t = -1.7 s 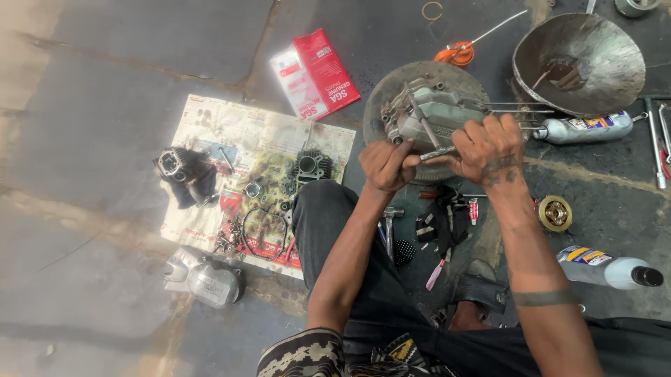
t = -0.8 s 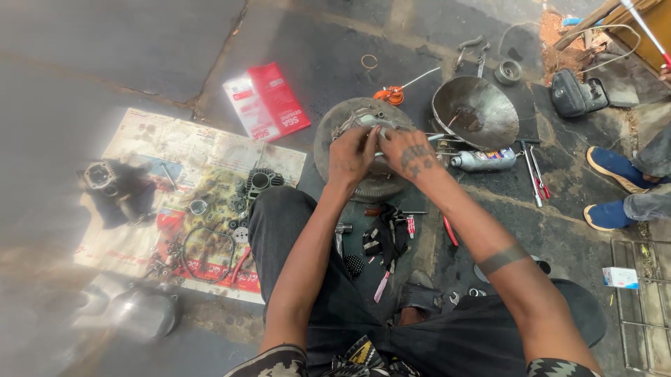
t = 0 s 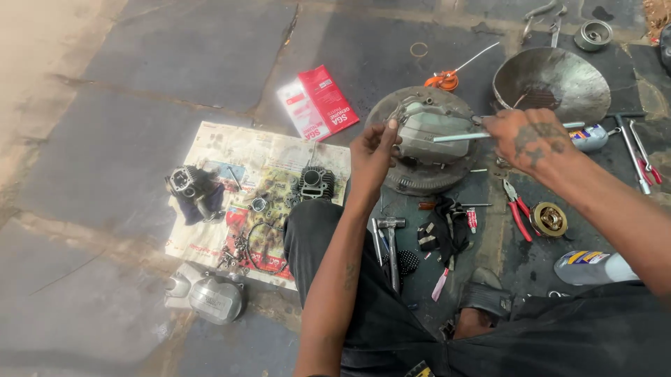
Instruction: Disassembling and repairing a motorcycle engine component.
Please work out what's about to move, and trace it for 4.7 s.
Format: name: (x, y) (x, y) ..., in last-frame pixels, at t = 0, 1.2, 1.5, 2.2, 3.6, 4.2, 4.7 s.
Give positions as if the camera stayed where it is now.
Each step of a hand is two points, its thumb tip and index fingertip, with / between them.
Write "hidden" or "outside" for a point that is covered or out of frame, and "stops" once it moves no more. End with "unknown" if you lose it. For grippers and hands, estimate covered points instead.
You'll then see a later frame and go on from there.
steel T-handle socket wrench: (493, 133) (452, 156) (444, 159) (438, 145) (494, 159) (504, 163) (506, 152)
left hand: (394, 123)/(397, 130) (473, 139)/(465, 127) (465, 136)/(471, 141) (484, 139)/(480, 143) (511, 200)/(497, 152) (520, 197)/(506, 176) (518, 181)/(497, 153)
right hand: (499, 140)/(495, 133) (466, 171)/(461, 157) (461, 177)/(455, 160) (469, 173)/(468, 169) (507, 190)/(504, 168) (515, 192)/(510, 171) (513, 180)/(510, 166)

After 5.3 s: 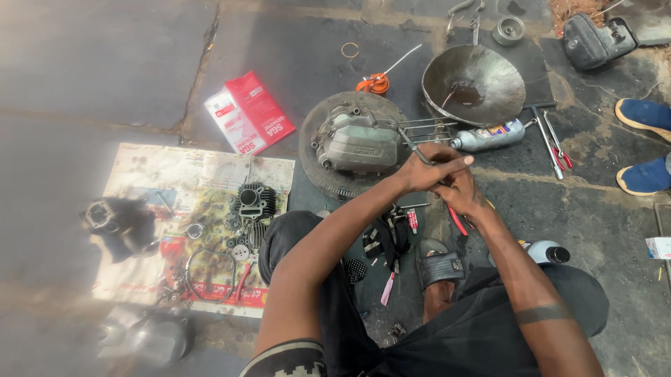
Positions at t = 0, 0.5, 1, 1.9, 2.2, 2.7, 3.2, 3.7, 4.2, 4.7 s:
steel T-handle socket wrench: (413, 149) (409, 151) (409, 148) (416, 157) (425, 167) (414, 198) (412, 197) (413, 184) (407, 193) (400, 190)
left hand: (469, 163)/(461, 168) (463, 177)/(462, 170) (465, 176)/(459, 173) (469, 180)/(453, 173) (454, 195)/(436, 164) (389, 228)/(388, 178) (393, 219)/(391, 177) (438, 215)/(419, 209) (438, 218)/(422, 212) (425, 222)/(423, 217)
right hand: (430, 184)/(429, 175) (432, 186)/(430, 186) (423, 190)/(420, 177) (426, 194)/(425, 190) (431, 188)/(434, 184) (420, 217)/(424, 210) (424, 221)/(419, 201) (431, 213)/(429, 204) (433, 231)/(437, 230) (424, 233)/(428, 231)

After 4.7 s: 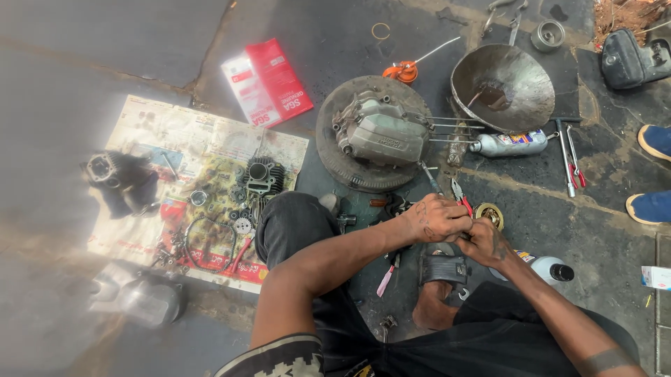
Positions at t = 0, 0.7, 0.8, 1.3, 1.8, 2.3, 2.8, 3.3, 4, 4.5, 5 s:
steel T-handle socket wrench: (437, 191) (434, 188) (437, 189) (382, 269) (387, 259) stops
grey engine crankcase: (385, 133) (385, 133) (385, 133) (376, 138) (387, 133) (389, 146) (387, 156) (383, 147) (389, 125) (383, 104) (383, 104)
dark patterned rag: (394, 215) (394, 215) (394, 215) (394, 215) (394, 215) (394, 215) (394, 215) (394, 215) (394, 215) (400, 217) (386, 229)
left hand: (461, 228)/(461, 223) (458, 227)/(458, 220) (456, 228)/(456, 222) (383, 168)/(369, 147) (350, 122)/(328, 132) (361, 140)/(344, 118) (354, 137)/(345, 122) (345, 117)/(347, 124) (346, 113)/(325, 140) (369, 209)/(360, 209) (365, 219)/(359, 224)
right hand: (453, 238)/(457, 236) (444, 238)/(452, 238) (445, 236)/(450, 234) (382, 303)/(387, 300) (418, 196)/(421, 201) (472, 132)/(458, 136) (450, 131)/(450, 137) (438, 116)/(434, 124) (447, 135)/(452, 145) (374, 224)/(372, 220) (382, 226)/(378, 222)

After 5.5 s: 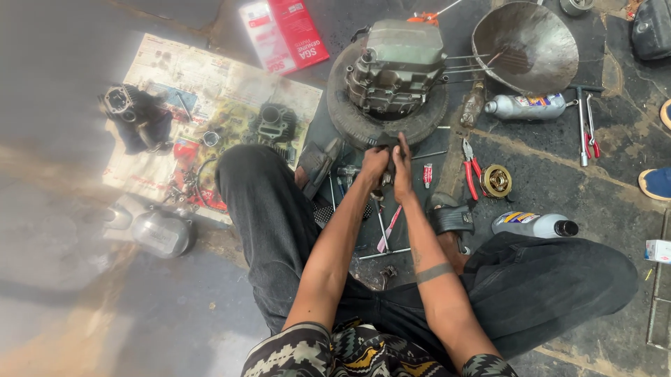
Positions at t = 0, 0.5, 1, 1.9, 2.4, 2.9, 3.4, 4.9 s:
dark patterned rag: (387, 162) (414, 120) (421, 109) (418, 106) (410, 120) (380, 223) hidden hidden
left hand: (389, 143)/(391, 147) (408, 152)/(397, 128) (407, 187)/(422, 157) (402, 190)/(419, 159) (404, 193)/(414, 168) (411, 178)/(411, 151) (282, 182)/(282, 180) (226, 184)/(233, 186)
right hand: (397, 148)/(399, 134) (417, 123)/(420, 128) (424, 109)/(431, 107) (424, 108)/(429, 107) (417, 109)/(423, 106) (373, 215)/(376, 213) (361, 184)/(362, 176) (421, 192)/(437, 193)

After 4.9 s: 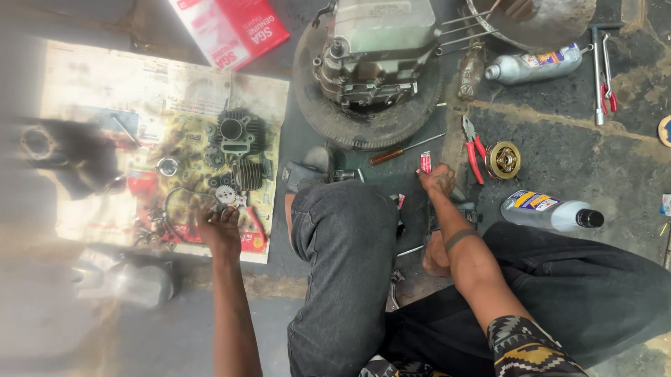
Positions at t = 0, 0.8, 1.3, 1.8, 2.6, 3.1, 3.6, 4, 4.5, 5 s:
red and white sealant tube: (426, 163) (494, 130) (463, 192) (453, 200) (447, 202) (459, 203) (449, 159) (448, 185) (448, 211) (451, 212)
left hand: (204, 207)/(213, 206) (515, 170)/(498, 131) (476, 206)/(460, 214) (466, 215)/(443, 216) (469, 223)/(455, 217) (478, 228)/(472, 221) (462, 196)/(460, 179) (461, 209)/(459, 200) (456, 224)/(455, 217) (455, 225)/(445, 217)
right hand: (417, 172)/(434, 170) (492, 169)/(496, 161) (511, 210)/(525, 184) (482, 230)/(487, 209) (486, 215)/(474, 212) (498, 212)/(487, 213) (466, 193)/(463, 172) (465, 203)/(459, 193) (456, 216)/(458, 212) (462, 219)/(463, 212)

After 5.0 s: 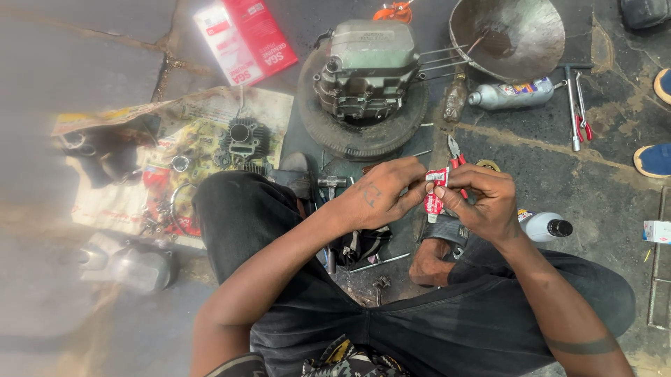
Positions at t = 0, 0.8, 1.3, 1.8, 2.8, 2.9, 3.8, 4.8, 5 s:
red and white sealant tube: (435, 193) (433, 208) (430, 205) (424, 210) (420, 207) (420, 206) (410, 188) (421, 215) (417, 213)
left hand: (429, 192)/(422, 187) (433, 199)/(423, 196) (432, 192)/(421, 193) (430, 201)/(421, 215) (432, 195)/(434, 207) (430, 192)/(432, 205) (417, 175)/(420, 187) (431, 199)/(430, 192) (431, 192)/(426, 190)
right hand: (438, 191)/(441, 185) (444, 196)/(443, 189) (443, 190)/(443, 168) (438, 216)/(434, 172) (435, 218)/(435, 182) (435, 216)/(437, 181) (445, 219)/(461, 207) (437, 188)/(469, 170) (433, 190)/(462, 177)

